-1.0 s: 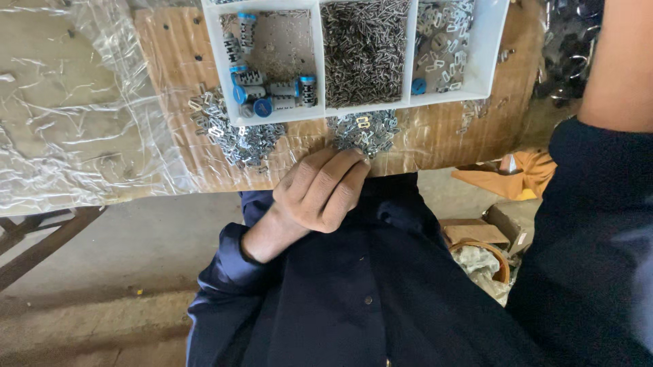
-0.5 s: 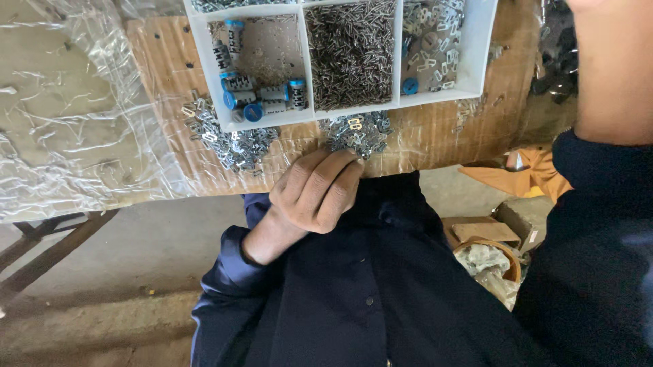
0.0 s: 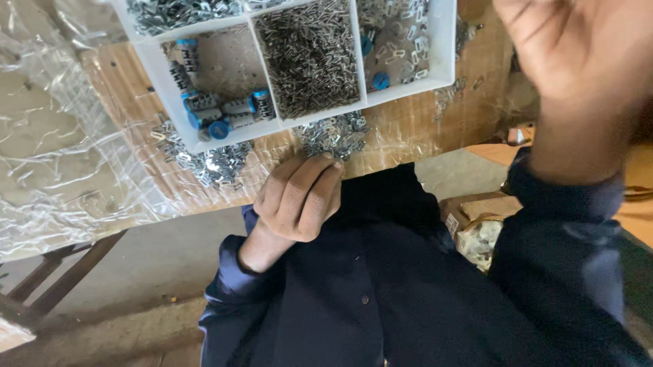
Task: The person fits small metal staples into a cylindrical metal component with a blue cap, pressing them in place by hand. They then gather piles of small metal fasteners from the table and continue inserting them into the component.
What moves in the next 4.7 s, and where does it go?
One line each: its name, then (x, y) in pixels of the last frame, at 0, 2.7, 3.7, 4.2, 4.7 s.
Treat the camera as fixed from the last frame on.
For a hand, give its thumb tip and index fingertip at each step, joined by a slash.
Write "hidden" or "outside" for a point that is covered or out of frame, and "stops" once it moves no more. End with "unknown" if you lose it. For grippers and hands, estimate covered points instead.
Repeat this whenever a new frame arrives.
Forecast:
left hand: (329, 162)/(333, 161) (330, 160)/(334, 161) (313, 163)/(322, 165) (317, 164)/(323, 165) (318, 165)/(326, 164)

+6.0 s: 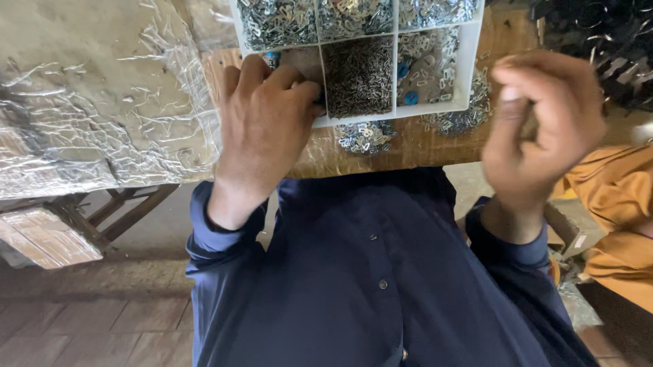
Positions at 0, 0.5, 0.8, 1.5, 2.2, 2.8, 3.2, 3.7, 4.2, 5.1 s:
left hand: (313, 104)/(311, 93) (347, 96)/(350, 79) (355, 84)/(356, 76) (373, 91)/(370, 81) (362, 88)/(357, 80) (358, 81)/(355, 74) (359, 90)/(355, 79) (367, 94)/(355, 90) (361, 90)/(349, 80) (325, 202)/(321, 195)
right hand: (507, 81)/(498, 69) (382, 80)/(379, 63) (387, 96)/(397, 58) (379, 99)/(391, 80) (379, 92)/(394, 59) (379, 92)/(392, 63) (375, 96)/(390, 67) (375, 98)/(384, 78) (375, 97)/(392, 66) (387, 91)/(402, 62)

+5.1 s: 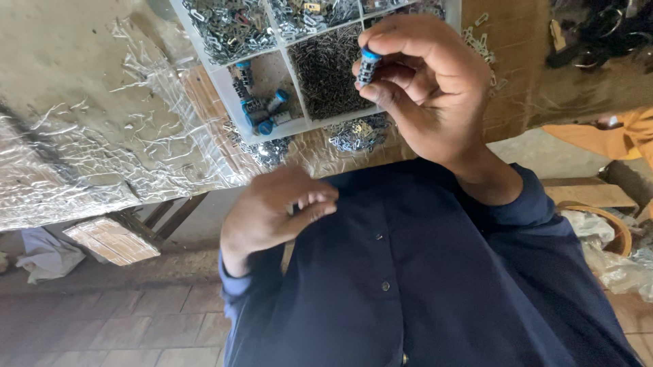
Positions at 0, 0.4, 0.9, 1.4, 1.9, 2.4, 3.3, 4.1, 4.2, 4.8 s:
blue-capped metal lock cylinder: (367, 66) (363, 67) (372, 67) (393, 53) (392, 49) (380, 54) (356, 69) (371, 63) (378, 56) (368, 86)
left hand: (327, 201)/(322, 194) (288, 162)/(286, 154) (298, 158)/(296, 153) (292, 157)/(291, 152) (291, 172)/(291, 168) (299, 164)/(297, 160) (301, 163)/(297, 161) (352, 215)/(348, 207) (350, 149)/(344, 142) (358, 94)/(346, 80)
right hand: (369, 79)/(375, 45) (364, 84)/(370, 50) (374, 85)/(375, 45) (389, 72)/(406, 32) (386, 62)/(404, 27) (378, 71)/(385, 34) (359, 85)/(359, 44) (369, 75)/(368, 41) (373, 69)/(373, 32) (367, 105)/(379, 66)

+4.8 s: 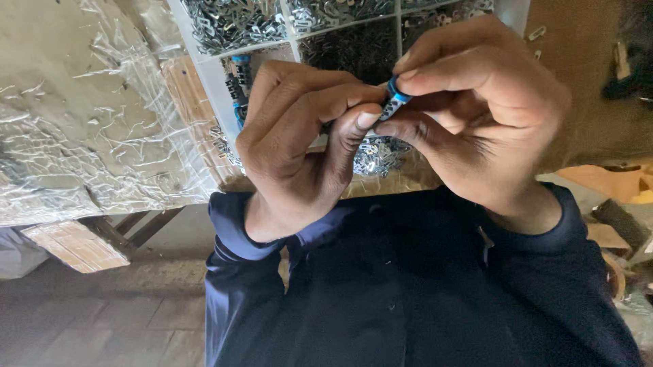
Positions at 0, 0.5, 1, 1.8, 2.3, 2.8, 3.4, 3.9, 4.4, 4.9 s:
blue-capped metal lock cylinder: (394, 101) (397, 84) (394, 99) (401, 82) (395, 90) (393, 102) (393, 86) (394, 99) (391, 101) (450, 88)
left hand: (383, 109)/(369, 90) (368, 87)/(350, 73) (378, 112)/(363, 95) (369, 83)/(357, 75) (354, 96)/(330, 76) (365, 112)/(341, 102) (357, 87)/(347, 80) (363, 114)/(334, 96) (362, 97)/(336, 85) (351, 148)/(355, 143)
right hand: (387, 123)/(409, 78) (391, 105)/(411, 62) (390, 118)/(412, 75) (393, 106)/(417, 55) (393, 103)/(416, 59) (387, 118)/(413, 77) (390, 99)/(407, 51) (392, 114)/(414, 71) (390, 121)/(416, 82) (440, 137)/(478, 69)

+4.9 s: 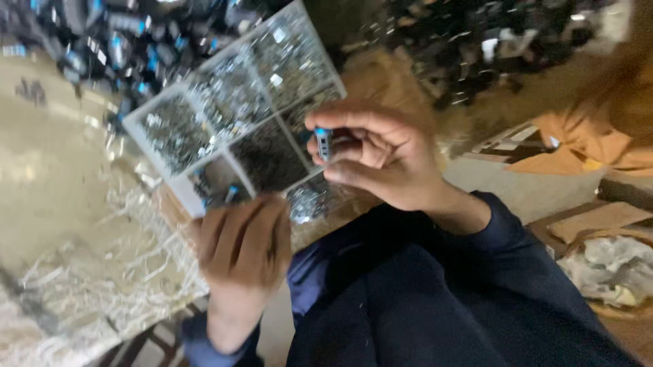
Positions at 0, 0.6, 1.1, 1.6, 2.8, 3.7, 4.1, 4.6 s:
blue-capped metal lock cylinder: (323, 144) (429, 218) (380, 217) (493, 181) (425, 228) (397, 244) (398, 238) (364, 246)
black-headed keys on a ring: hidden hidden outside (423, 226) (400, 165) stops
left hand: (285, 203)/(281, 197) outside outside (395, 240)/(401, 232) (353, 226)/(361, 193) (339, 242)/(337, 240) (353, 229)/(351, 224) (359, 262)/(354, 255)
right hand: (337, 174)/(330, 129) (426, 233)/(433, 212) (383, 233)/(383, 210) (483, 195)/(508, 166) (428, 247)/(429, 216) (403, 262)/(397, 229) (403, 257)/(397, 224) (377, 261)/(365, 241)

